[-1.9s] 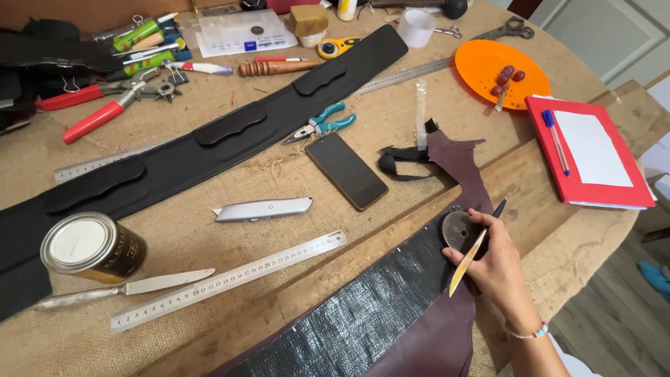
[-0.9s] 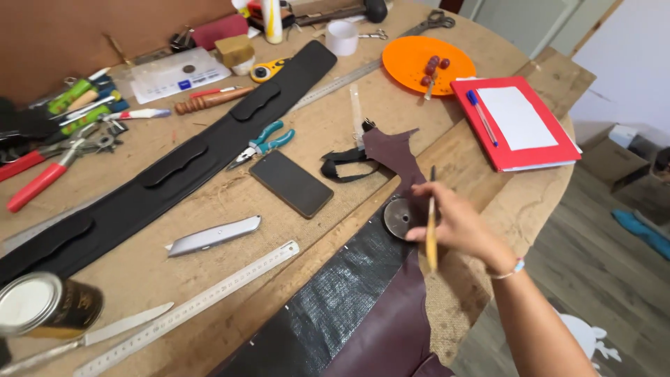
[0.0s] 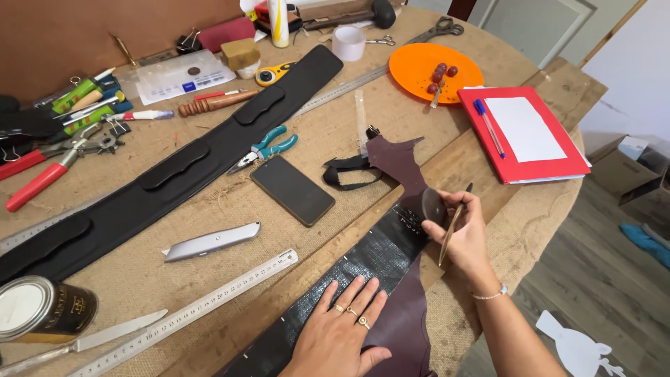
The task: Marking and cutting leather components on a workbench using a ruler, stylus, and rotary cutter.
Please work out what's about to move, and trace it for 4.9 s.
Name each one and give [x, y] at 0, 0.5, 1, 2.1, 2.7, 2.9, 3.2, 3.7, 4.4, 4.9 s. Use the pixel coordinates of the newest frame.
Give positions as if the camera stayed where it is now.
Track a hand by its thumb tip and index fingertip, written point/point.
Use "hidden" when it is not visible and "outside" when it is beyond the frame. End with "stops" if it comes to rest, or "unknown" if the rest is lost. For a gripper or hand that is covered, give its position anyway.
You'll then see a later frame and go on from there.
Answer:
wooden stylus with black tip: [453, 224] [476, 224] [471, 225] hidden hidden hidden outside outside outside outside
round metal disc weight: [432, 207] [451, 198] [446, 200] hidden hidden hidden hidden hidden hidden hidden
left hand: [390, 352]/[384, 293] [390, 349]/[383, 291] [390, 349]/[383, 290] [341, 353]/[350, 314] outside outside outside outside outside outside
right hand: [427, 222]/[452, 200] [452, 214]/[472, 196] [447, 217]/[468, 196] unknown

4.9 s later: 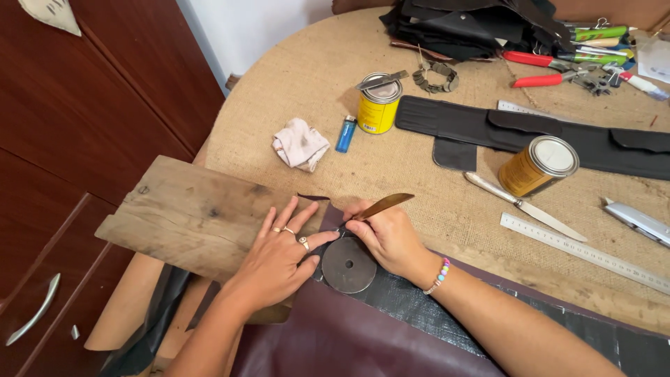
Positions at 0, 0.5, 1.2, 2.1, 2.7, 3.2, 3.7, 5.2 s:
wooden stylus with black tip: [375, 209] [372, 210] [379, 213] [414, 225] [420, 228] [456, 235] [419, 231] [548, 268]
left hand: [315, 256]/[340, 234] [313, 256]/[340, 235] [340, 268]/[349, 244] [381, 283]/[378, 248] [413, 292]/[407, 262] [415, 292]/[408, 262] [413, 293]/[418, 263] [487, 318]/[489, 292]
right hand: [349, 223]/[345, 219] [351, 224]/[351, 221] [359, 234]/[361, 227] [393, 238]/[391, 237] [398, 240]/[398, 240] [432, 248]/[430, 250] [401, 244]/[399, 242] [525, 280]/[524, 290]

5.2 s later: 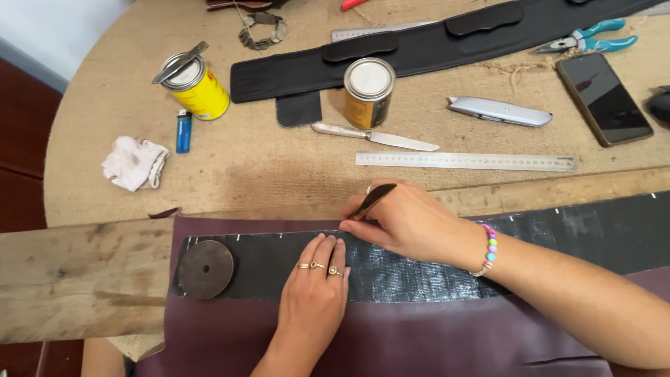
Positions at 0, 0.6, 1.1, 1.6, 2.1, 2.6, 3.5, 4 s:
wooden stylus with black tip: [367, 203] [416, 202] [460, 199] [510, 201] [524, 205] [559, 180] [580, 207] [557, 201]
left hand: [348, 265]/[341, 241] [414, 270]/[411, 240] [454, 274]/[461, 246] [480, 277]/[489, 249] [496, 302]/[522, 267] [507, 279]/[525, 269] [520, 260]/[556, 249] [521, 247]/[508, 235]
right hand: [343, 226]/[358, 231] [388, 224]/[388, 218] [430, 221]/[430, 217] [474, 220]/[472, 214] [479, 217]/[480, 212] [479, 195]/[468, 194] [529, 204]/[524, 207] [508, 199]/[504, 203]

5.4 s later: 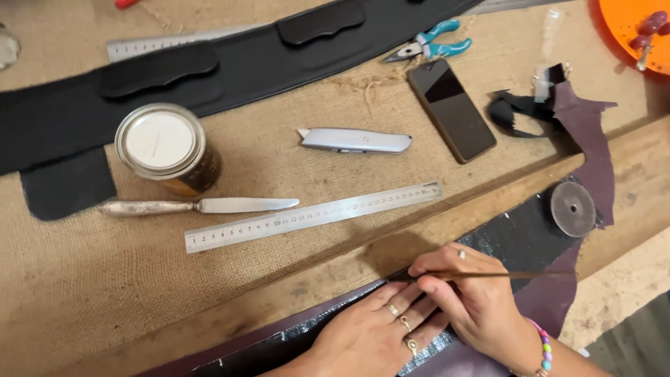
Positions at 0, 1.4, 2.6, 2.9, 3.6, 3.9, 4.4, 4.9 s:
wooden stylus with black tip: [476, 275] [479, 239] [576, 202] [524, 226] [522, 228] [521, 230] [528, 229] [664, 198]
left hand: [416, 349]/[446, 313] outside/[459, 311] [506, 349]/[507, 266] [501, 345]/[498, 264] [498, 347]/[502, 261] [498, 348]/[504, 262] [499, 346]/[499, 266] [523, 330]/[519, 253]
right hand: [427, 280]/[417, 275] [447, 264]/[450, 260] [529, 223]/[512, 213] [484, 243]/[476, 243] [472, 248]/[464, 245] [474, 247]/[464, 240] [484, 246]/[472, 240] [643, 190]/[637, 188]

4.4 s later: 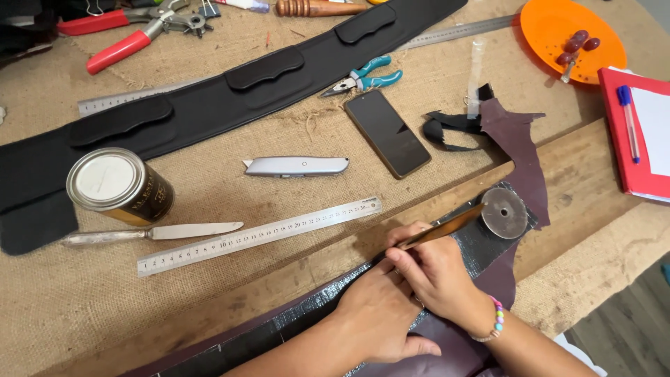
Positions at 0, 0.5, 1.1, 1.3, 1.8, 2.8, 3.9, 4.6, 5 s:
wooden stylus with black tip: [434, 231] [568, 195] [522, 224] [565, 224] [605, 160] [581, 166] [581, 168] [580, 170] [594, 181]
round metal disc weight: [505, 213] [504, 212] [502, 210] [520, 219] [520, 219] [520, 219] hidden hidden hidden
left hand: [438, 352]/[437, 273] [460, 334]/[453, 259] [489, 304]/[480, 231] [492, 303]/[486, 228] [533, 246]/[530, 205] [529, 243]/[530, 205] [516, 239]/[528, 212] [521, 242]/[532, 212] [523, 243]/[538, 218]
right hand: [394, 250]/[391, 246] [550, 189]/[546, 188] [485, 226]/[527, 198] [559, 206]/[564, 186] [568, 162]/[546, 166] [543, 170]/[526, 175] [553, 170]/[535, 174] [556, 172]/[541, 177] [554, 177]/[546, 178]

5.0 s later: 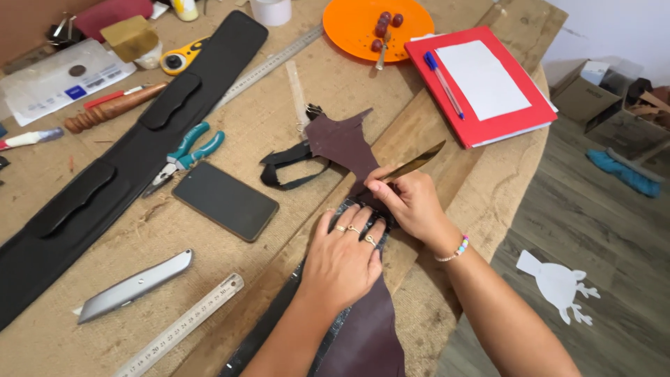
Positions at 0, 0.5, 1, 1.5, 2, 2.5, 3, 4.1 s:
wooden stylus with black tip: [403, 170] [419, 177] [433, 194] [433, 198] [427, 215] [426, 216] [425, 218] [409, 214]
left hand: [379, 252]/[383, 220] [381, 254]/[390, 222] [373, 247]/[390, 222] [371, 242]/[389, 224] [373, 244]/[385, 224] [374, 245]/[385, 225] [373, 245]/[385, 224] [340, 296]/[347, 274]
right hand: [369, 183]/[367, 183] [389, 193]/[387, 192] [402, 206]/[399, 203] [402, 214]/[401, 211] [394, 231]/[390, 227] [391, 232]/[388, 230] [390, 233]/[390, 231] [381, 240]/[381, 232]

